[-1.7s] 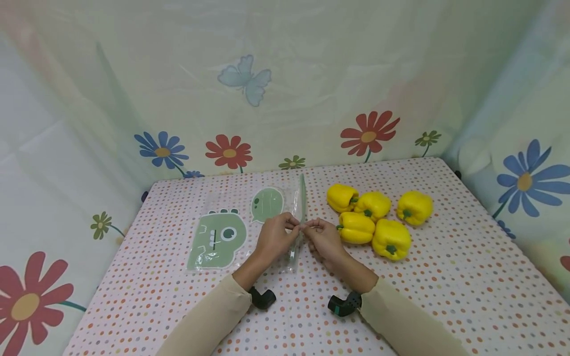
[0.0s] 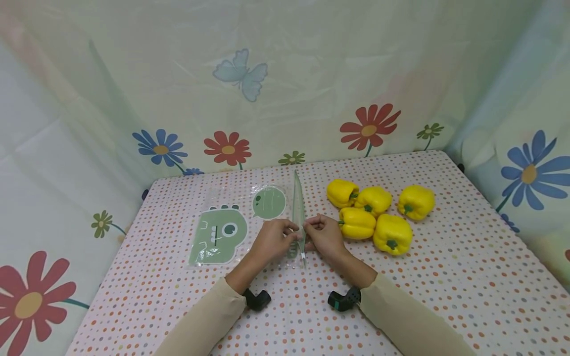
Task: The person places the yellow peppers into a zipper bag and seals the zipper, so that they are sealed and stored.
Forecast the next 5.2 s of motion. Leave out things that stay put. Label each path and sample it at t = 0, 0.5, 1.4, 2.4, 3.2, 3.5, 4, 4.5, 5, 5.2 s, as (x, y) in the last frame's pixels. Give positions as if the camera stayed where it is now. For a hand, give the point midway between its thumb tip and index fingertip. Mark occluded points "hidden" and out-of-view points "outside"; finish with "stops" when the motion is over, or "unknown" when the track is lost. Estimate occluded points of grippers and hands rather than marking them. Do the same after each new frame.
left hand: (312, 232) (309, 228) (307, 222) (302, 214) (297, 212) (294, 208) (289, 208) (295, 214) stops

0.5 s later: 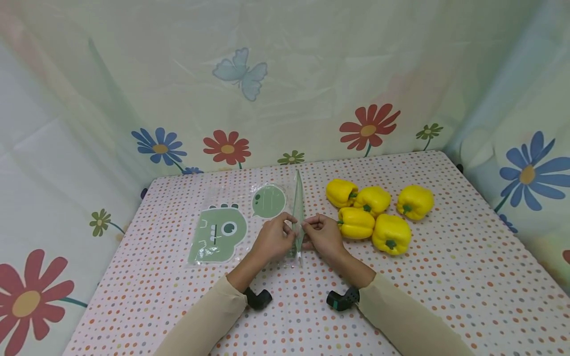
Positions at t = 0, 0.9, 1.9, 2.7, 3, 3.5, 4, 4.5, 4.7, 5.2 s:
left hand: (308, 228) (306, 221) (301, 214) (296, 211) (293, 208) (288, 207) (294, 213) stops
right hand: (316, 223) (318, 224) (321, 226) (320, 228) (320, 229) (321, 231) (321, 228) (322, 229) (320, 228) (311, 247)

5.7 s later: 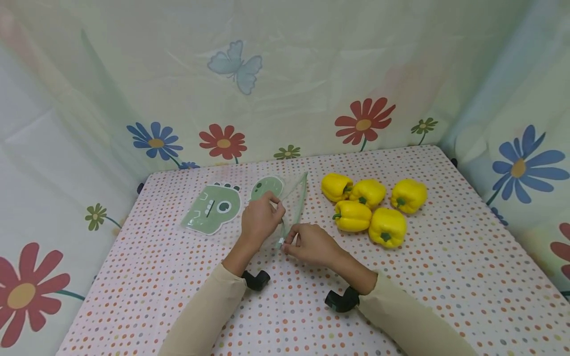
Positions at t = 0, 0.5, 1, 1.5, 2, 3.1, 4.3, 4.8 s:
yellow bell pepper: (387, 227) (387, 227) (387, 227) (388, 227) (379, 241) (377, 246) stops
right hand: (298, 248) (323, 234) (406, 206) (406, 222) (398, 239) stops

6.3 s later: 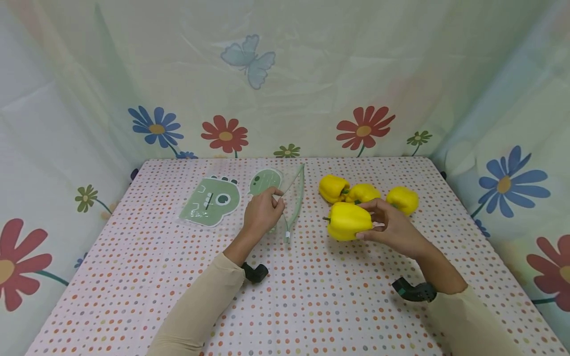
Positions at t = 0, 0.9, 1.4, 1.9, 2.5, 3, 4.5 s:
yellow bell pepper: (349, 222) (309, 208) (303, 213) (300, 212) (298, 212) (294, 210) (291, 208)
right hand: (369, 220) (330, 210) (323, 215) (322, 210) (319, 212) (313, 209) (310, 208)

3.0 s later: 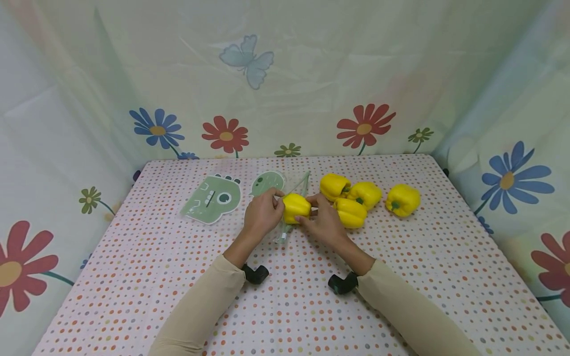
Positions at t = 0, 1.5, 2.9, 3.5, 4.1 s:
clear zipper bag with green dinosaur print: (244, 197) (240, 201) (237, 205) stops
right hand: (315, 208) (311, 207) (301, 213) stops

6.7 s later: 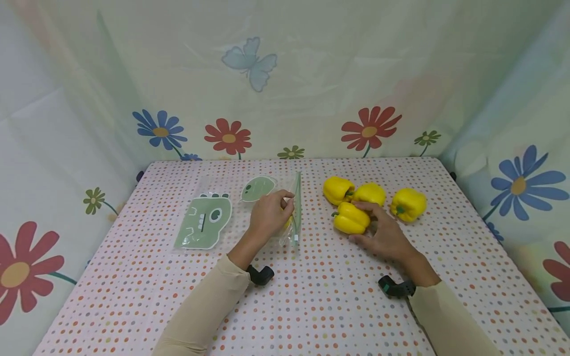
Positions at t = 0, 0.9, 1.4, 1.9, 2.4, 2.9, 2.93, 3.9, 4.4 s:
yellow bell pepper: (351, 219) (350, 216) (350, 216) (350, 214) (350, 214) (350, 213) (350, 213) (348, 210) (331, 205)
right hand: (365, 222) (367, 218) (367, 219) (369, 215) (367, 215) (368, 215) (368, 215) (364, 209) (347, 203)

